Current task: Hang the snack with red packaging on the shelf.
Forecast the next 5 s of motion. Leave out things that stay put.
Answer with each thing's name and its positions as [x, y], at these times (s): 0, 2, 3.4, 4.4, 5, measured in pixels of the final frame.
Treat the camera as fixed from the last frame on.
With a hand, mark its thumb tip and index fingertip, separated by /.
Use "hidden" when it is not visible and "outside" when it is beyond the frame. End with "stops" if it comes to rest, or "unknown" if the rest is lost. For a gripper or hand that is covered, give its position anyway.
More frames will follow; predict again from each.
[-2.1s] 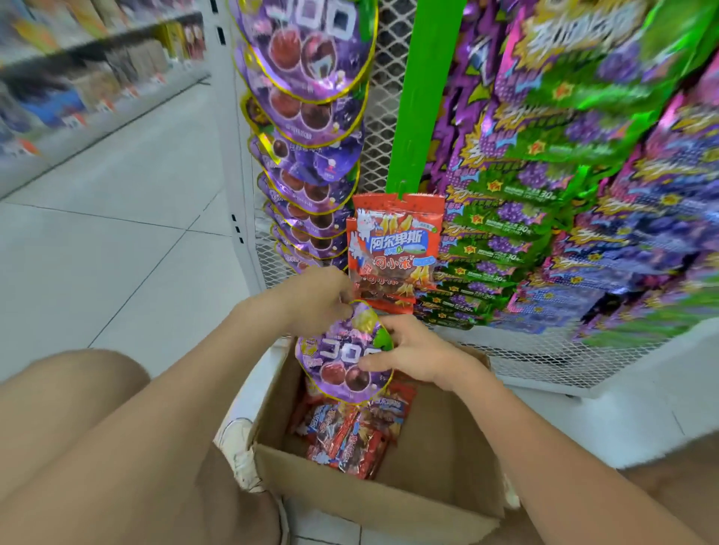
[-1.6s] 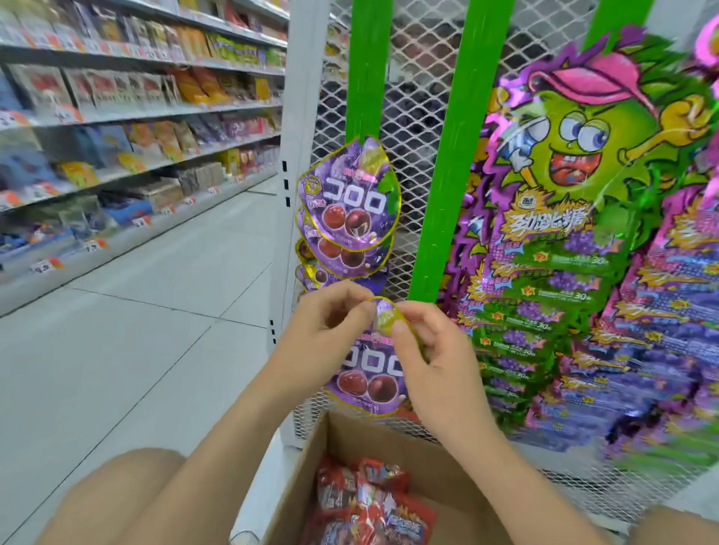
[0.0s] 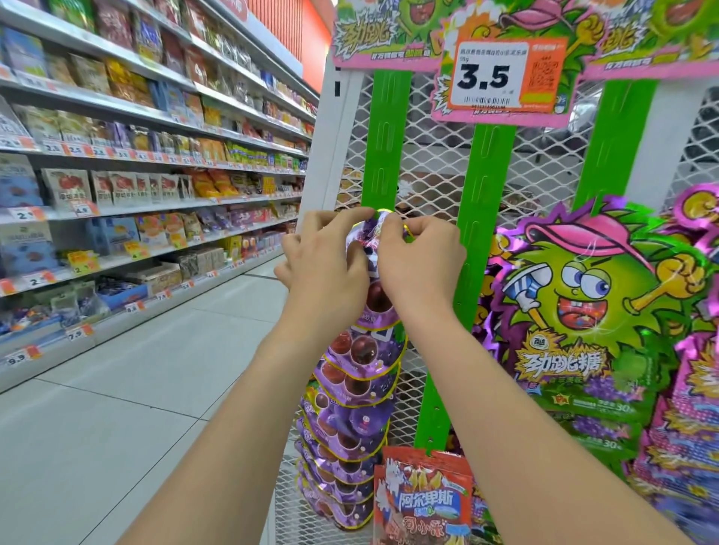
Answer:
purple grape gummy pouch: [373, 267] hidden [339, 273] stops
red cola candy packet: hidden outside [445, 483] [426, 451] [426, 451]
left hand: [349, 246]/[374, 207] outside [445, 424]/[443, 452] outside unknown
right hand: [397, 214]/[392, 251] outside [460, 447]/[455, 454] outside outside

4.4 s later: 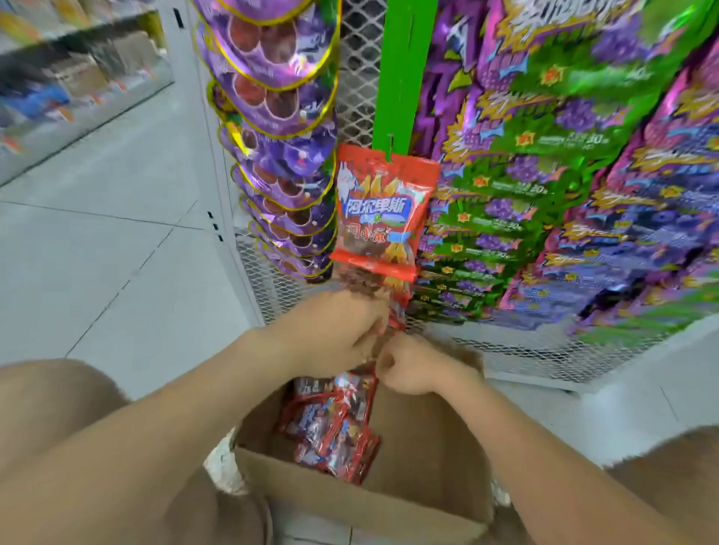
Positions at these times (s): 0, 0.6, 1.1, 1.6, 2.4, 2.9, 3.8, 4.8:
red cola candy packet: hidden [340, 458] [363, 384] [399, 273] [426, 147] [421, 153] [386, 174] [386, 174]
red cola candy packet: hidden hidden hidden hidden hidden hidden [341, 445] [357, 359]
right hand: [390, 370]/[399, 382] [341, 440]/[347, 438] [382, 396]/[367, 366] [408, 252]/[433, 291] [437, 118]/[440, 164] [438, 111]/[440, 166] [375, 394]/[379, 403] [348, 372]/[353, 367]

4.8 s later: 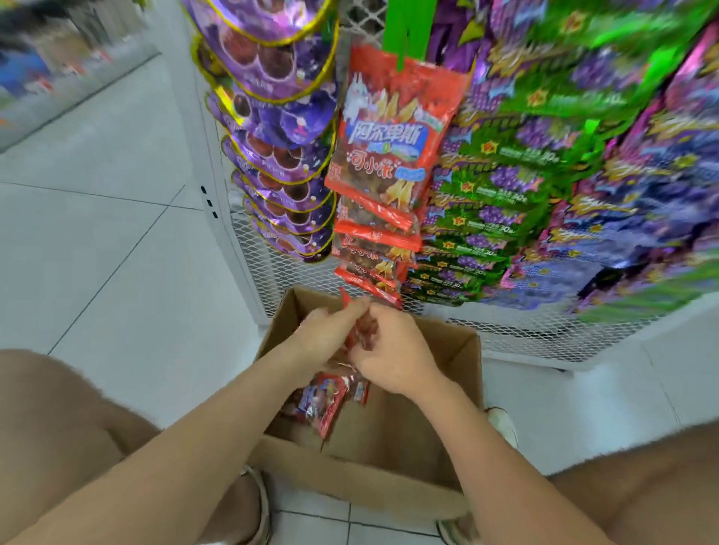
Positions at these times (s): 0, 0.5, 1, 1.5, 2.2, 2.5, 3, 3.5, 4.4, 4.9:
red cola candy packet: [359, 331] [385, 287] [411, 244] [465, 44] [452, 6] [429, 77] [388, 132] stops
red cola candy packet: hidden [354, 363] [354, 363] [354, 363] [354, 363] [354, 363] [354, 363] [354, 363] [332, 332] [353, 302]
left hand: [373, 297]/[356, 324] [376, 242]/[392, 250] [374, 170]/[389, 183] outside outside outside/[420, 11] [361, 226]/[369, 214] [311, 377]/[311, 377] [337, 300]/[331, 324] [337, 262]/[357, 275]
right hand: [351, 345]/[355, 340] [428, 233]/[441, 239] [446, 188]/[433, 185] outside/[494, 11] outside outside/[468, 51] [386, 317]/[394, 328] [362, 387]/[363, 393] [344, 366]/[344, 342] [389, 275]/[400, 287]

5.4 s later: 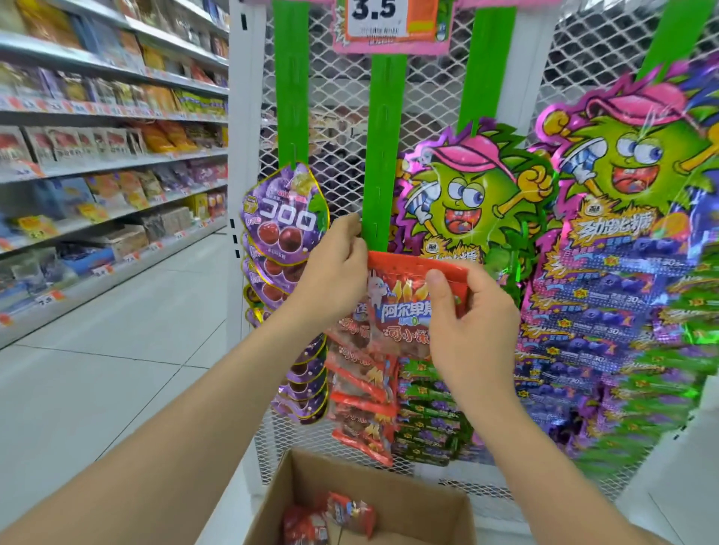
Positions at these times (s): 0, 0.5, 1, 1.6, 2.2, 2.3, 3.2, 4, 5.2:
red cola candy packet: [413, 306] [391, 284] [374, 275] [371, 290] [365, 320] stops
red cola candy packet: [351, 512] [351, 512] [351, 512] [351, 512] [351, 512] [351, 512] [342, 515] [412, 343] [385, 256]
left hand: [355, 239]/[360, 219] [367, 204]/[367, 232] [382, 220]/[376, 228] [347, 253]/[353, 228] [330, 509]/[329, 516] [326, 534]/[322, 537] [310, 481]/[311, 485] [351, 234]/[358, 201] [364, 187]/[370, 210]
right hand: [435, 272]/[428, 274] [400, 237]/[401, 246] [391, 225]/[407, 258] [400, 289]/[416, 268] [386, 532]/outside outside [356, 509]/[351, 497] [419, 317]/[421, 331] [394, 217]/[426, 252]

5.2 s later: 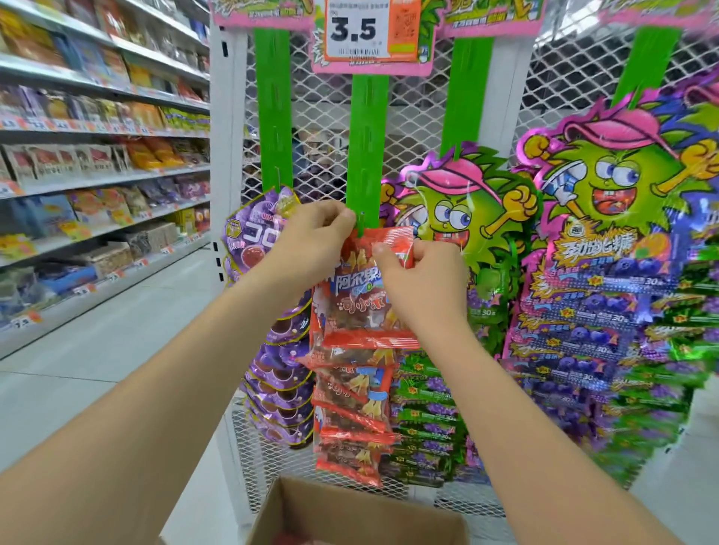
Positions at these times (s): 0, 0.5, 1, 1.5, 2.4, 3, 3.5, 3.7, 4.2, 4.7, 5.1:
red cola candy packet: [368, 289] [365, 305] stops
red cola candy packet: outside outside outside outside [359, 470] [406, 240] [372, 217] [375, 222] [371, 235] [363, 258] [363, 258]
left hand: [348, 213]/[355, 235] [326, 430]/[332, 427] outside outside [337, 432]/[342, 428] [345, 190]/[354, 190] [366, 146]/[358, 177] [364, 154]/[363, 179] [339, 221]/[339, 186] [296, 518]/[302, 524] outside/[257, 540]
right hand: [379, 243]/[412, 279] [355, 475]/[346, 482] outside outside [367, 435]/[364, 443] [417, 200]/[420, 210] [376, 166]/[384, 180] [378, 177]/[412, 162] [410, 253]/[415, 229] outside outside

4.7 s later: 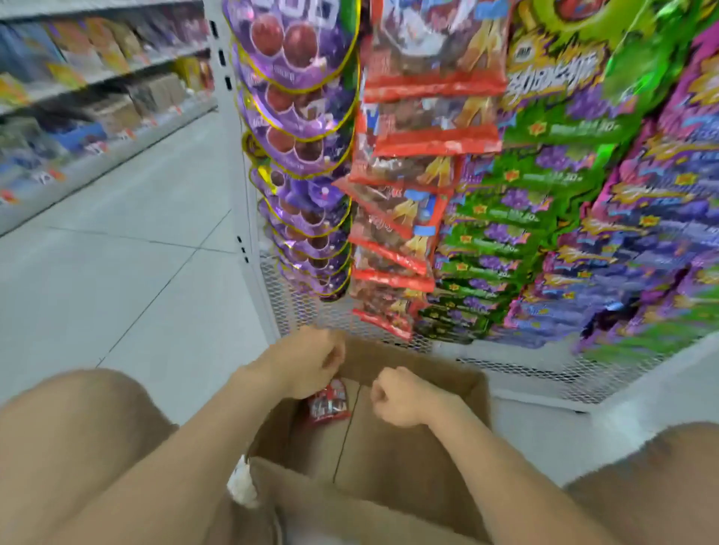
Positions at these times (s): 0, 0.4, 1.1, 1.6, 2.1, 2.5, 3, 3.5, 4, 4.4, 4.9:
red cola candy packet: [328, 401] [328, 401] [338, 397] [379, 353] [449, 137] outside outside outside outside hidden hidden
left hand: [330, 359]/[336, 364] [292, 398]/[292, 376] [297, 384]/[310, 369] [348, 328]/[352, 328] [410, 33]/[433, 32] outside outside outside [355, 312]/[355, 304] [295, 377]/[290, 362] [289, 386]/[294, 379]
right hand: [377, 403]/[377, 409] [339, 431]/[343, 407] [343, 403]/[350, 383] [376, 369]/[372, 361] [474, 62]/[471, 65] outside outside outside [395, 337]/[384, 343] [367, 426]/[369, 427] [314, 426]/[319, 402]

